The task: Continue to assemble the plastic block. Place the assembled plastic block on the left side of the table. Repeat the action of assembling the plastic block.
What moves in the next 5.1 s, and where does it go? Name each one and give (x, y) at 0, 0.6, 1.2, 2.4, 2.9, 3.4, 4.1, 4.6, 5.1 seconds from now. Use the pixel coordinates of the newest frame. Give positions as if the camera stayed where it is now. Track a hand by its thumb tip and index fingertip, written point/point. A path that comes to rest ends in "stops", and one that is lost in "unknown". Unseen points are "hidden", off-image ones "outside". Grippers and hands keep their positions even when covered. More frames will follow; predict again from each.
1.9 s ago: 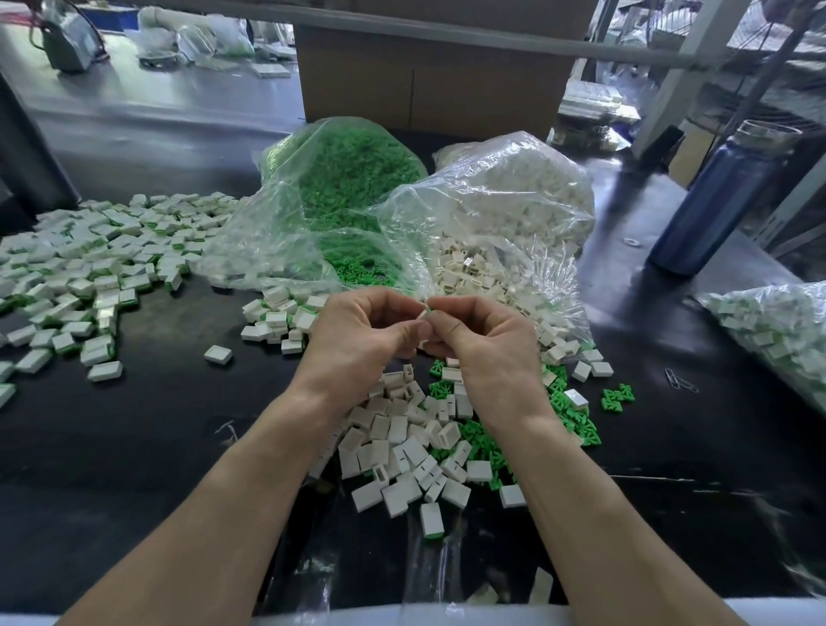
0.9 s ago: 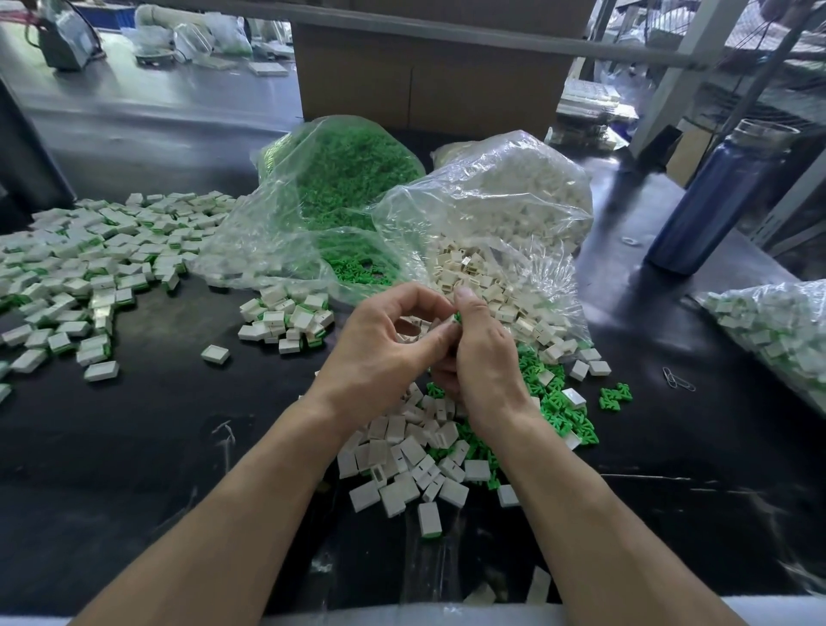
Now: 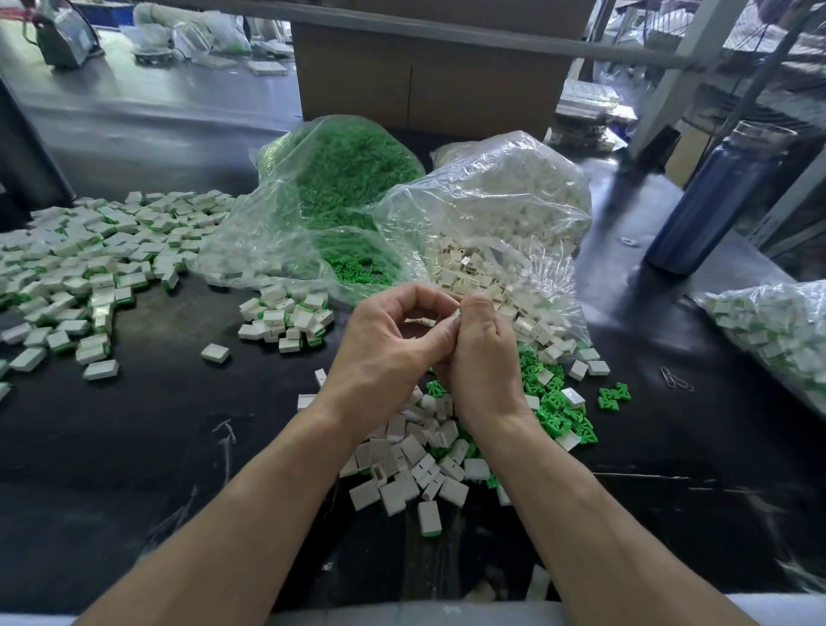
white and green plastic block: (457, 312) (431, 297) (312, 301) hidden hidden hidden hidden hidden hidden
white and green plastic block: hidden hidden hidden hidden (413, 332) (352, 340) (266, 352) stops
white plastic block shell: hidden hidden hidden hidden hidden hidden (417, 334) (401, 318) (408, 325)
left hand: (458, 322)/(457, 322) (430, 303)/(427, 300) (327, 296)/(329, 292) (413, 345)/(388, 347) (408, 330)/(401, 319) (320, 306)/(330, 301) (415, 343)/(424, 322) (395, 328)/(403, 314) (405, 330)/(410, 320)
right hand: (471, 288)/(414, 314) (455, 280)/(439, 311) (434, 312)/(428, 325) (423, 345)/(434, 351) (425, 328)/(418, 327) (395, 362)/(401, 365) (424, 328)/(423, 321) (421, 349)/(426, 355) (417, 358)/(431, 350)

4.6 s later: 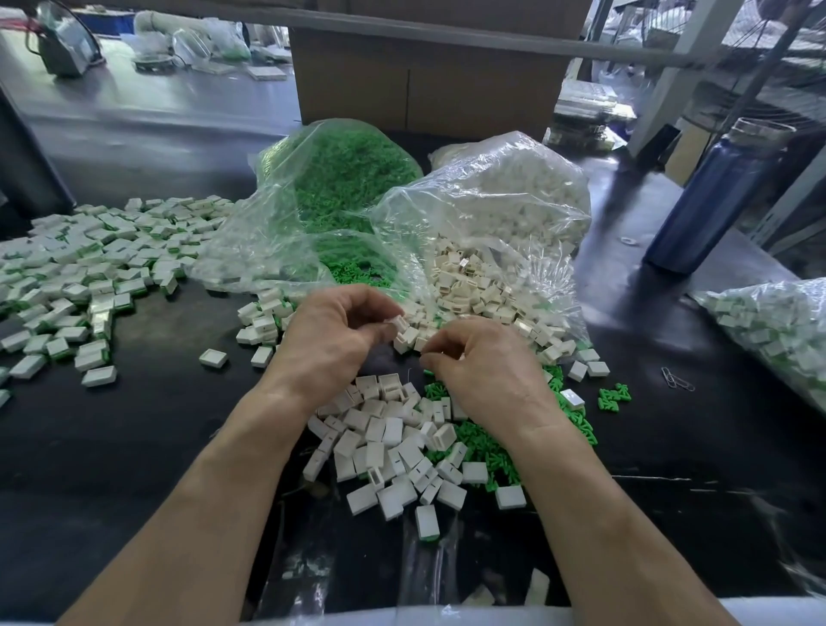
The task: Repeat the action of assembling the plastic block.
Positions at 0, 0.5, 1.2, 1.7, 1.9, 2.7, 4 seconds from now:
white plastic block shell: (398, 321) (405, 328) (405, 318) (409, 317) (412, 324) (409, 313) (435, 310)
green plastic insert: hidden hidden (427, 312) (417, 315) (419, 321) (413, 309) (446, 307)
left hand: (392, 331)/(400, 317) (402, 333)/(407, 323) (403, 323)/(407, 314) (407, 322)/(411, 316) (409, 330)/(413, 322) (408, 318)/(408, 308) (439, 312)/(435, 307)
right hand: (418, 351)/(423, 358) (415, 360)/(429, 352) (443, 299)/(433, 311) (430, 304)/(420, 308) (427, 313)/(421, 323) (422, 306)/(413, 306) (466, 276)/(413, 342)

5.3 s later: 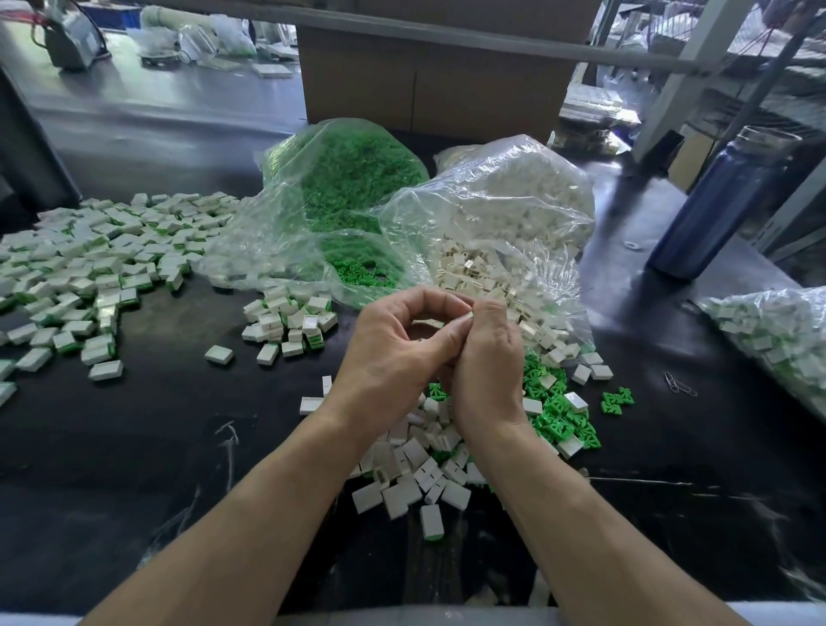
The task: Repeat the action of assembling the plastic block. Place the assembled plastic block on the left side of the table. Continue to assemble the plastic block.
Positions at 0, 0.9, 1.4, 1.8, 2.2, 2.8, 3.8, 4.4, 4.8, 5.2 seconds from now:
white plastic block shell: hidden hidden hidden (414, 334) (407, 322) (421, 315) (426, 313) (424, 321) (423, 329) (425, 333)
green plastic insert: hidden (440, 391) (440, 391) (440, 391) (441, 361) (443, 313) (435, 308) (431, 318) stops
left hand: (464, 324)/(462, 322) (312, 300)/(311, 292) (380, 306)/(370, 322) (420, 335)/(409, 327) (412, 324)/(408, 312) (420, 319)/(429, 308) (427, 320)/(431, 313) (426, 331)/(430, 321) (416, 340)/(427, 322) (407, 344)/(427, 327)
right hand: (481, 296)/(429, 292) (447, 299)/(430, 350) (460, 301)/(446, 344) (422, 335)/(428, 360) (426, 387)/(427, 379) (449, 311)/(440, 298) (450, 303)/(442, 305) (442, 313)/(434, 316) (437, 320)/(430, 331) (436, 325)/(428, 337)

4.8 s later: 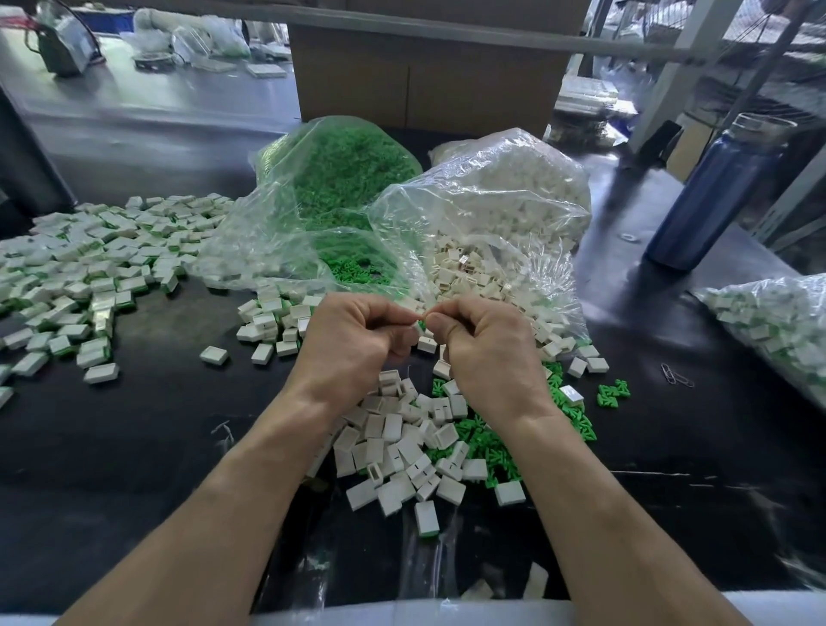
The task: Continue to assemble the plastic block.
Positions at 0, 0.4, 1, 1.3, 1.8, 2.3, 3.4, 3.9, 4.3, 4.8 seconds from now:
white plastic block shell: (417, 325) (419, 329) (422, 314) (419, 313) (417, 314) (429, 312) (456, 311) stops
green plastic insert: (422, 323) (424, 319) (426, 313) (423, 312) (430, 311) (438, 310) (461, 307) stops
left hand: (410, 336)/(420, 319) (401, 341)/(420, 323) (417, 322)/(420, 316) (413, 322)/(418, 325) (409, 322)/(419, 328) (430, 318)/(428, 319) (457, 316)/(456, 316) stops
right hand: (431, 316)/(423, 328) (429, 321)/(422, 333) (434, 305)/(423, 313) (433, 309)/(425, 319) (430, 310)/(423, 316) (466, 277)/(421, 327) (467, 286)/(409, 310) (472, 288)/(415, 306) (472, 288)/(420, 315) (468, 289)/(413, 299)

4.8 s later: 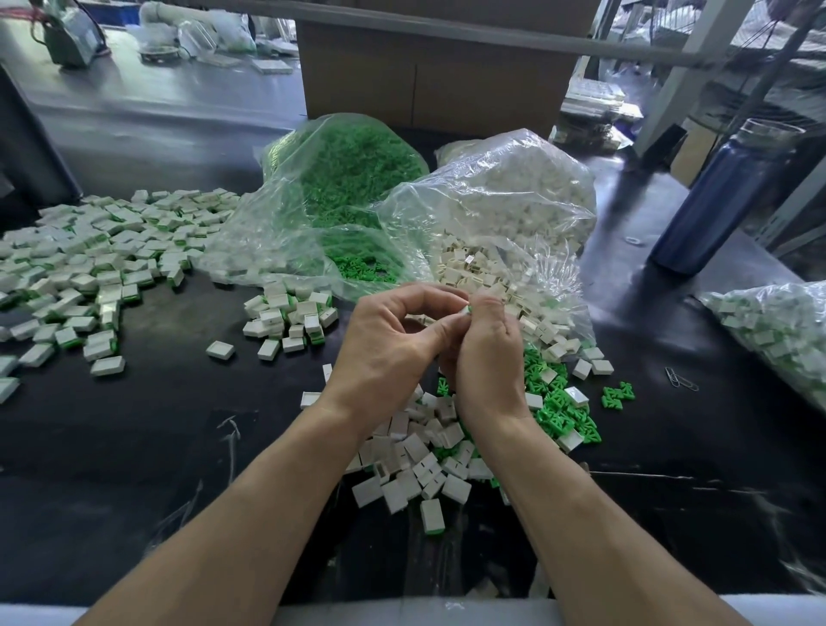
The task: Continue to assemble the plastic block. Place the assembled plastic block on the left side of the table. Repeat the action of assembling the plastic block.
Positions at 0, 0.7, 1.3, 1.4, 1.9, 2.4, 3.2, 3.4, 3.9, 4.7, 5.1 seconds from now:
white plastic block shell: hidden hidden hidden hidden hidden (412, 320) (422, 308) (421, 307) (422, 317) (427, 308) (424, 310)
green plastic insert: hidden hidden (444, 386) (444, 386) hidden hidden (435, 303) (435, 304) (436, 316) (436, 307) (430, 308)
left hand: (463, 319)/(466, 315) (313, 293)/(317, 288) (393, 321)/(389, 327) (406, 333)/(402, 340) (435, 328)/(430, 310) (420, 320)/(422, 303) (429, 320)/(432, 297) (428, 320)/(432, 296) (427, 331)/(433, 308) (430, 314)/(427, 315) (425, 316)/(430, 316)
right hand: (476, 288)/(421, 298) (448, 301)/(437, 333) (445, 331)/(444, 336) (437, 349)/(438, 352) (432, 378)/(428, 374) (435, 329)/(441, 325) (442, 305)/(445, 298) (443, 308)/(445, 300) (438, 317)/(439, 308) (442, 305)/(447, 293) (434, 310)/(435, 307)

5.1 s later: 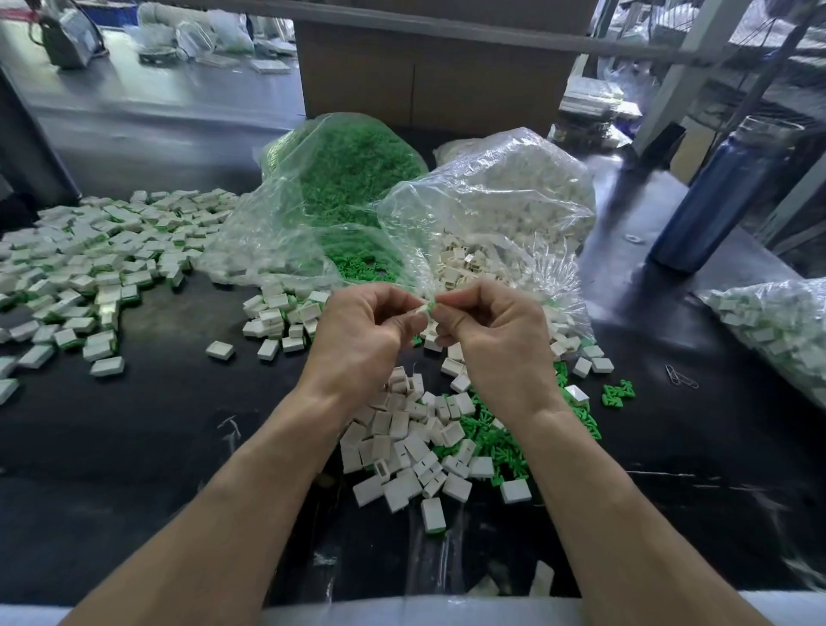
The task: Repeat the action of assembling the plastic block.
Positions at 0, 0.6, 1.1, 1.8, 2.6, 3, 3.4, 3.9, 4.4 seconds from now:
white plastic block shell: (423, 308) (425, 299) (436, 312) (437, 306) (428, 303) (431, 299) (440, 293) (465, 309) (466, 311)
green plastic insert: (430, 307) (431, 295) (444, 306) (445, 300) (440, 307) (444, 301) (452, 293) (475, 309) (478, 310)
left hand: (425, 315)/(430, 315) (425, 307)/(434, 300) (449, 327)/(442, 317) (445, 318)/(445, 314) (430, 306)/(434, 297) (434, 304)/(434, 296) (442, 298)/(439, 292) (464, 318)/(465, 317) (465, 319)/(465, 316)
right hand: (434, 309)/(435, 306) (438, 301)/(439, 299) (450, 306)/(449, 312) (451, 297)/(447, 305) (446, 296)/(441, 309) (456, 291)/(439, 309) (471, 276)/(434, 308) (480, 281)/(427, 302) (482, 280)/(427, 301)

